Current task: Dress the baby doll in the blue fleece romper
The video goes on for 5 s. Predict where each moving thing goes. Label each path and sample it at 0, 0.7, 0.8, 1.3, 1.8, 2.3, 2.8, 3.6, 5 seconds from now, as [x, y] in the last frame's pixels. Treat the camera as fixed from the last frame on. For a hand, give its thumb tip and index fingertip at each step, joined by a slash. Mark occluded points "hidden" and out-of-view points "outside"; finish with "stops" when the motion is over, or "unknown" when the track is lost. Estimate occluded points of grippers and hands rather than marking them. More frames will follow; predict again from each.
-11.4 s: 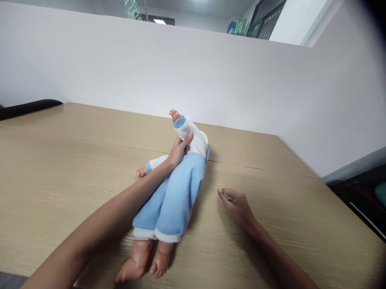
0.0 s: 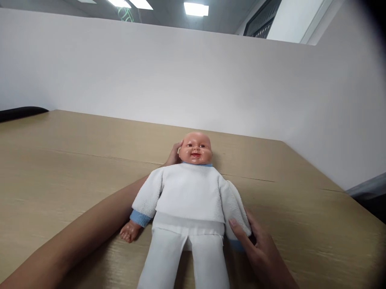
baby doll in white clothes: [190, 215] [191, 205] [191, 204] [192, 204] [192, 204] [192, 203] [191, 202] [190, 197] [188, 194]

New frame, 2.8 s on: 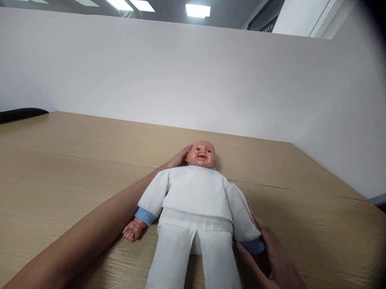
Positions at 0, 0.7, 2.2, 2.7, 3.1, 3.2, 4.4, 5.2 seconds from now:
baby doll in white clothes: [196, 214] [194, 209] [192, 206] stops
left hand: [193, 144]/[209, 155] [195, 145]/[199, 153] unknown

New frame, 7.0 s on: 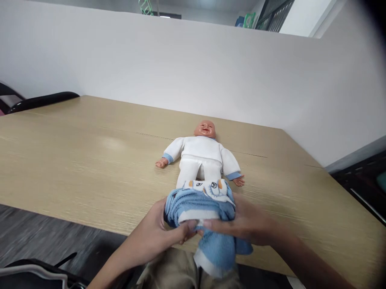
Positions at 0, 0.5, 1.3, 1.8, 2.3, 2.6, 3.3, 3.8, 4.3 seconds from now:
blue fleece romper: [204, 217] [201, 197] [198, 214] [197, 215] [200, 193] [205, 196] [209, 198] [207, 195] [214, 201]
left hand: [198, 220]/[194, 209] [189, 185]/[187, 185] [181, 210]/[181, 205] [181, 209]/[183, 190] [182, 183]/[183, 181] [177, 170]/[179, 173] [217, 183]/[216, 181] [217, 189]/[216, 188] [216, 189]/[219, 193]
right hand: [207, 226]/[198, 204] [206, 190]/[208, 186] [201, 205]/[208, 206] [203, 213]/[197, 198] unknown

